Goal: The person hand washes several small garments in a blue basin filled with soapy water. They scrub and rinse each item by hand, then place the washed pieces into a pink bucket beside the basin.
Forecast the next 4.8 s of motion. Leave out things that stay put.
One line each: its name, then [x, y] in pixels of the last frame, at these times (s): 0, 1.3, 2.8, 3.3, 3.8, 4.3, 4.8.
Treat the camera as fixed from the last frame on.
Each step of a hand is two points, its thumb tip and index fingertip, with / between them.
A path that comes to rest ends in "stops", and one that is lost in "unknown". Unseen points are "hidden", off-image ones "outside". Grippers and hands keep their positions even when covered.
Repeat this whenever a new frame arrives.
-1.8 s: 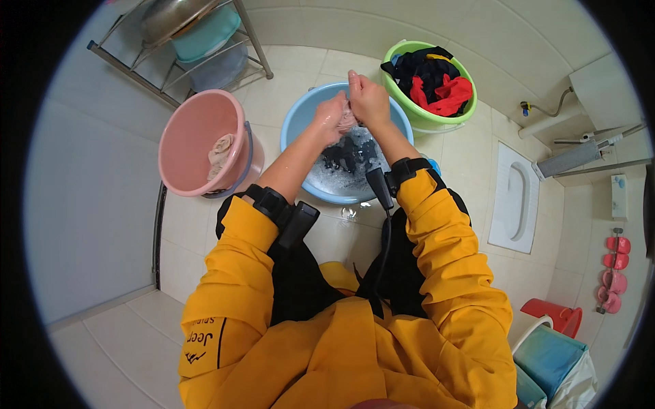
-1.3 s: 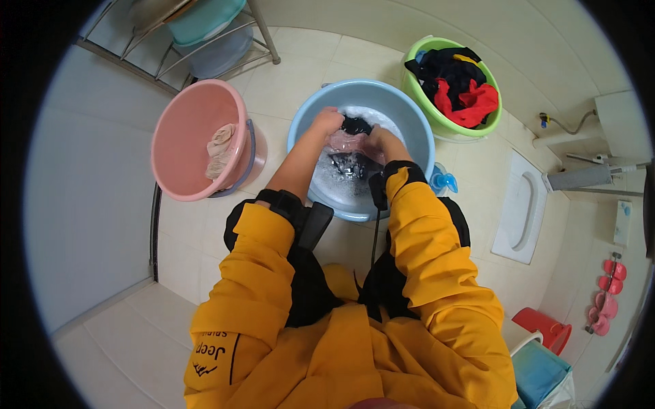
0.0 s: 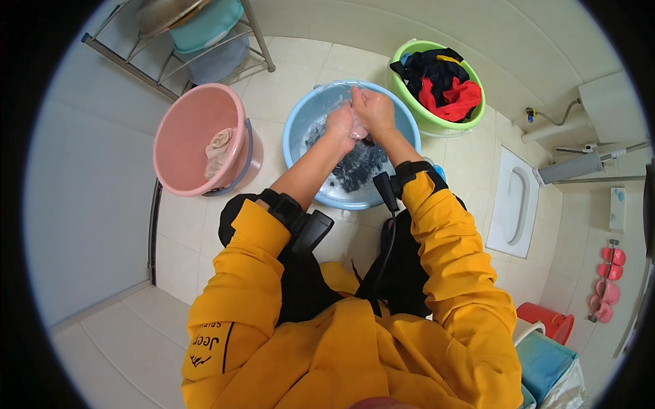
small dusty-pink garment with dark trim: [357, 126] [357, 96] [368, 88] [357, 126] [343, 127] [339, 137] [351, 110]
left hand: [344, 99]/[356, 104] [340, 90]/[344, 86] [347, 89]/[349, 93] [353, 100]/[359, 104] [322, 104]/[324, 112] [324, 103]/[328, 106] [335, 89]/[358, 99]
right hand: [337, 96]/[346, 104] [392, 97]/[385, 86] [389, 83]/[389, 65] [344, 87]/[352, 98] [356, 118]/[365, 116] [361, 163]/[367, 165] [348, 93]/[357, 82]

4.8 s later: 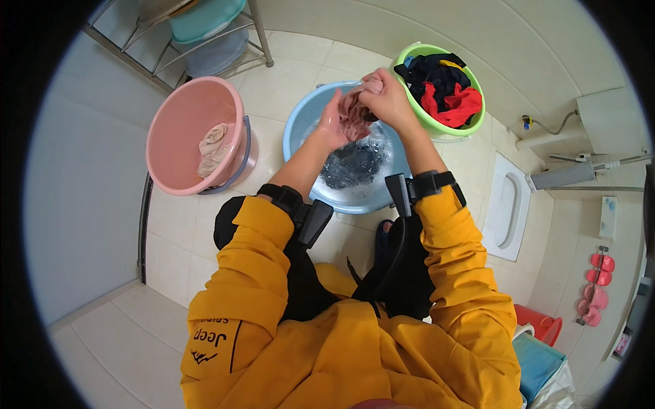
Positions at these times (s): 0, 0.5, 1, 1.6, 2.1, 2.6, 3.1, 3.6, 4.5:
small dusty-pink garment with dark trim: [355, 112] [354, 136] [342, 124] [341, 150] [339, 115] [333, 118] [339, 133] [343, 145] [343, 117]
left hand: [339, 90]/[362, 101] [354, 104]/[358, 112] [322, 99]/[327, 107] [321, 100]/[328, 108] [345, 93]/[356, 99] [339, 98]/[352, 102] [319, 114]/[323, 116] [322, 107]/[327, 112] [351, 95]/[360, 100]
right hand: [355, 95]/[364, 84] [342, 91]/[346, 100] [357, 106]/[364, 115] [344, 142]/[351, 142] [332, 107]/[337, 105] [332, 103]/[338, 111] [355, 131]/[362, 130] [344, 135]/[350, 140] [348, 91]/[348, 101]

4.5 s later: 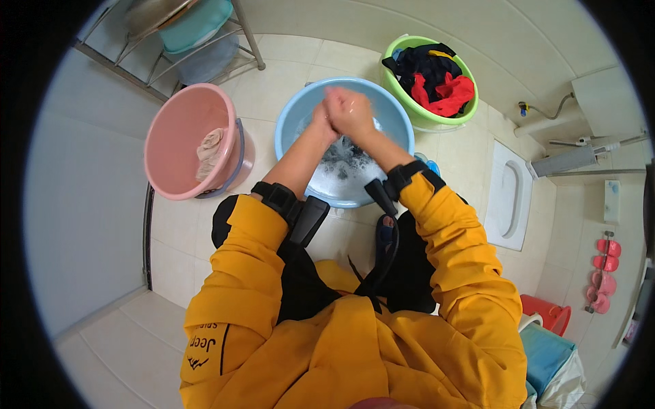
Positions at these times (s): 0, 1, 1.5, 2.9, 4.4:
small dusty-pink garment with dark trim: [332, 112] [193, 126] [200, 121] [319, 107] hidden
left hand: [339, 91]/[348, 95] [180, 108]/[185, 112] [182, 102]/[190, 100] [325, 81]/[337, 83] [322, 78]/[336, 87]
right hand: [333, 86]/[335, 97] [339, 134]/[335, 127] [329, 145]/[336, 139] [351, 75]/[352, 69] [336, 74]/[341, 86]

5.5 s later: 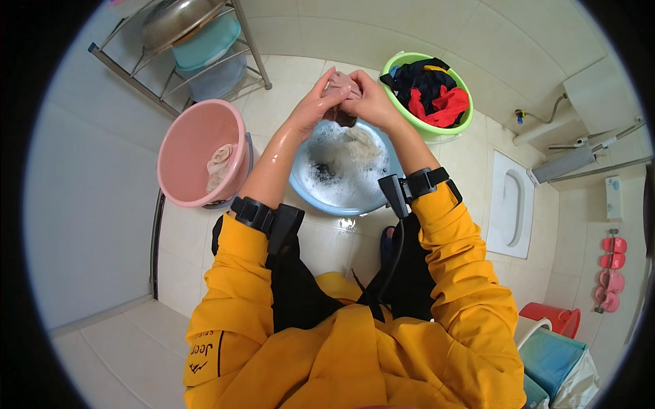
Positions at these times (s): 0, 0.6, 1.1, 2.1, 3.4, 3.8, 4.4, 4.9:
small dusty-pink garment with dark trim: [341, 92] [345, 104] [336, 126] [332, 151] [331, 153] [331, 155] [331, 131] [340, 141]
left hand: [346, 92]/[342, 77] [349, 82]/[356, 77] [328, 84]/[331, 100] [323, 111]/[325, 122] [321, 133]/[320, 123] [319, 120]/[324, 128] [337, 108]/[341, 114] [346, 106]/[348, 117]
right hand: [340, 103]/[343, 90] [339, 123]/[333, 121] [331, 137]/[336, 134] [340, 121]/[337, 117] [343, 150]/[342, 144] [338, 140]/[341, 141] [324, 112]/[331, 117] [329, 105]/[337, 112]

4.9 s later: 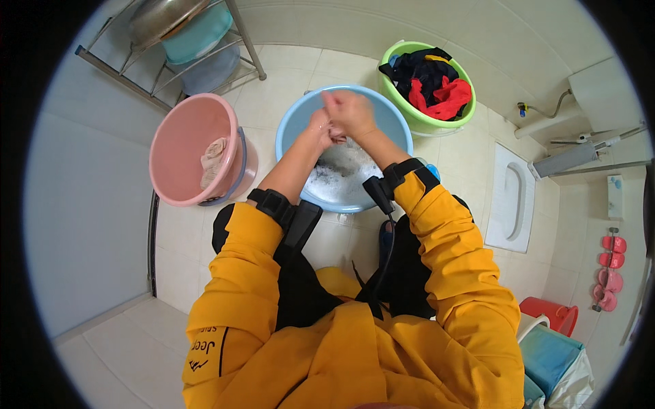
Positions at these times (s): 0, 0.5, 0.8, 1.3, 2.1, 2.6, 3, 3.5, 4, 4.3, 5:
small dusty-pink garment with dark trim: [337, 133] [355, 113] [348, 99] [347, 117] [215, 131] [215, 152] stops
beige garment: [348, 156] [348, 156] [348, 156] [348, 156] [347, 146] [349, 144] [369, 114] [361, 140] [375, 127] [357, 127] [337, 122]
left hand: [343, 97]/[346, 109] [351, 123]/[361, 107] [334, 92]/[348, 81] [348, 79]/[350, 83] [197, 101]/[193, 103] [309, 121]/[307, 105] [357, 125]/[354, 112] [312, 119]/[330, 112] [343, 129]/[347, 111] [338, 109]/[341, 102] [301, 104]/[305, 105]
right hand: [324, 98]/[334, 104] [362, 61]/[358, 78] [363, 83]/[354, 95] [341, 142]/[343, 135] [361, 152]/[368, 148] [362, 125]/[371, 125] [401, 79]/[400, 91] [423, 79]/[420, 90] [404, 67]/[397, 71] [392, 76]/[399, 80] [393, 82]/[382, 82]

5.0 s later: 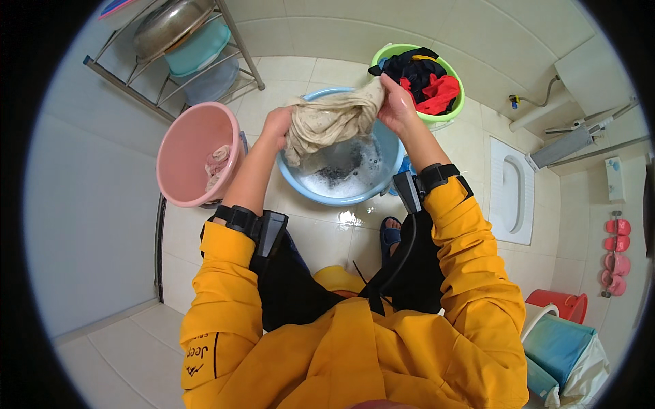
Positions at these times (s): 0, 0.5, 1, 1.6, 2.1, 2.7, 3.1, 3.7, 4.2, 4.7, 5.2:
beige garment: [330, 121] [344, 137] [325, 132] [319, 146] [322, 149] [347, 126] [333, 145] [355, 123] [342, 138] [338, 161] [348, 145]
left hand: [296, 107]/[300, 108] [338, 113]/[341, 110] [315, 96]/[325, 101] [320, 97]/[333, 114] [332, 115]/[340, 124] [324, 98]/[331, 104] [330, 125]/[340, 115] [310, 125]/[308, 120] [312, 113]/[311, 114] [322, 98]/[339, 98] [331, 99]/[344, 102]
right hand: [378, 80]/[369, 81] [351, 89]/[368, 104] [345, 116]/[355, 90] [344, 124]/[347, 120] [347, 116]/[348, 111] [371, 87]/[371, 81] [342, 125]/[343, 113] [389, 74]/[391, 73] [380, 107]/[378, 100] [317, 100]/[325, 101] [325, 91]/[330, 105]

